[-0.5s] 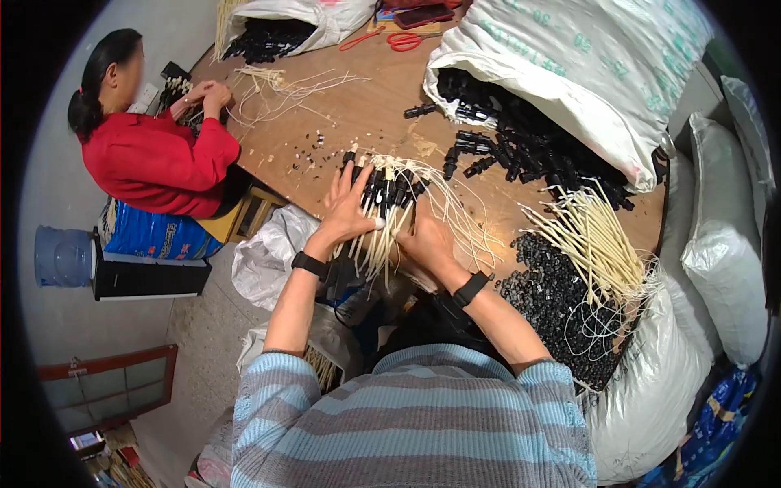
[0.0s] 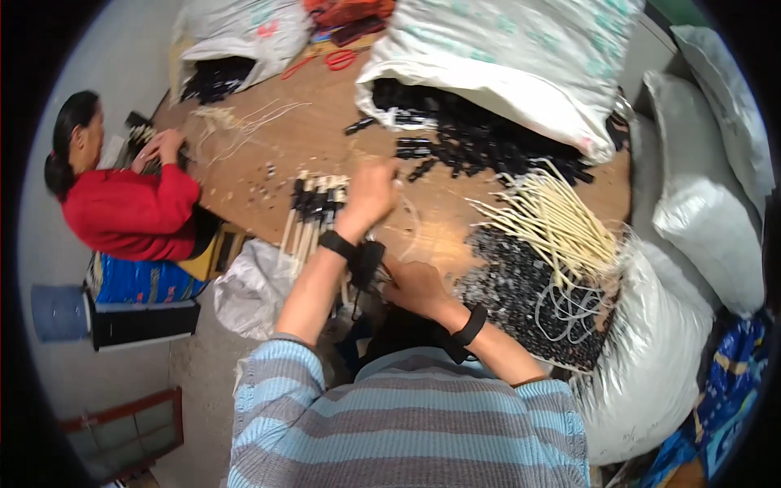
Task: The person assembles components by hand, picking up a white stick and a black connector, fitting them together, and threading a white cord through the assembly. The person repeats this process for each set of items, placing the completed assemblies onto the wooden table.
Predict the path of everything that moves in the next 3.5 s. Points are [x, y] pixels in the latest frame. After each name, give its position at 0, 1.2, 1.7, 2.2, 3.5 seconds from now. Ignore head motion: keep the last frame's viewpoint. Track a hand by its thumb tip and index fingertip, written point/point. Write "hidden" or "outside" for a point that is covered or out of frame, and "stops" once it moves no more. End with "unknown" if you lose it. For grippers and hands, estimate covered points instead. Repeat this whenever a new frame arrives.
white stick with black connector and cord: [383, 271] [486, 255] [496, 255] [463, 248] [469, 280]
left hand: [392, 185]/[396, 168] [473, 259]/[497, 248] [488, 266]/[490, 252] [463, 265]/[468, 245] [473, 284]/[477, 280]
right hand: [386, 286]/[384, 258] [511, 271]/[510, 258] [540, 268]/[542, 268] [497, 274]/[497, 262] [484, 285]/[480, 277]

